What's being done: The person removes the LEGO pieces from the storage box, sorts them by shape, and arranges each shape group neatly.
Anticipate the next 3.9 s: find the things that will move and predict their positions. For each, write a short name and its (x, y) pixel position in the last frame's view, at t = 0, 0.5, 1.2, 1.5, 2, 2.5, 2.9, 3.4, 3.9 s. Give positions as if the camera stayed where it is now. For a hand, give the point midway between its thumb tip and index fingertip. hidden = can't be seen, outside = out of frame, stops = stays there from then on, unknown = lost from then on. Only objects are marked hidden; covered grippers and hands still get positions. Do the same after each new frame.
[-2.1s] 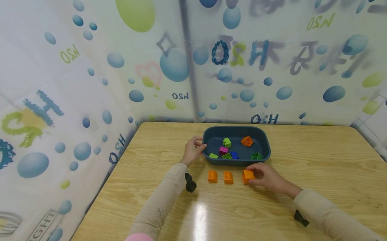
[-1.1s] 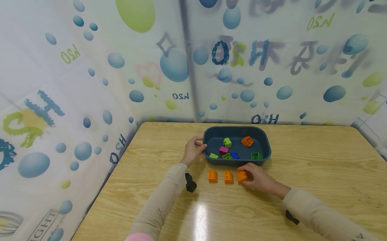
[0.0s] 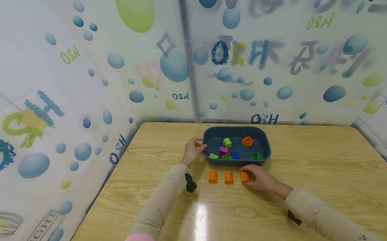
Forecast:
right hand: (239, 178) (242, 179) (244, 177) (244, 167) (239, 147) (239, 136) (239, 137) (240, 137) (239, 140)

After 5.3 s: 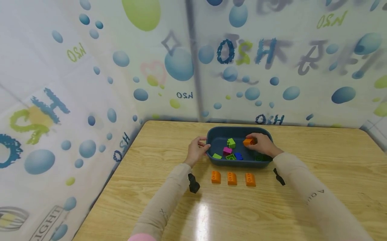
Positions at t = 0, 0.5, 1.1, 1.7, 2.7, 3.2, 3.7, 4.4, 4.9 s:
orange curved LEGO brick: (249, 143) (252, 143) (256, 152) (268, 162) (269, 180) stops
right hand: (244, 142) (247, 143) (252, 152) (262, 162) (263, 179) (262, 179) (265, 179) stops

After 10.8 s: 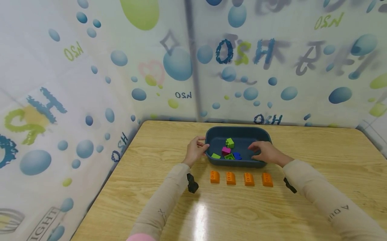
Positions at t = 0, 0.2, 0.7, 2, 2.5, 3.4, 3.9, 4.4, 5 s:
dark green LEGO brick: hidden hidden hidden (250, 155) (247, 153) (246, 153) (245, 150) (247, 148) (244, 150)

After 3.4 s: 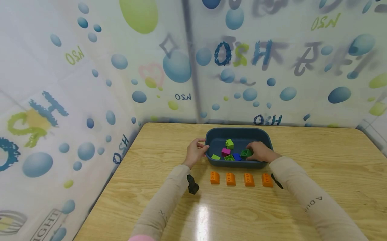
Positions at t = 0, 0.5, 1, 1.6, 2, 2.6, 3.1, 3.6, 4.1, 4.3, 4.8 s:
dark green LEGO brick: (246, 153) (245, 151) (246, 148) (244, 151) (244, 155) (255, 163) (262, 164) (277, 165) (284, 174) (284, 178) (287, 178)
right hand: (243, 155) (243, 151) (243, 148) (241, 151) (242, 155) (251, 163) (258, 163) (272, 164) (279, 172) (280, 175) (282, 176)

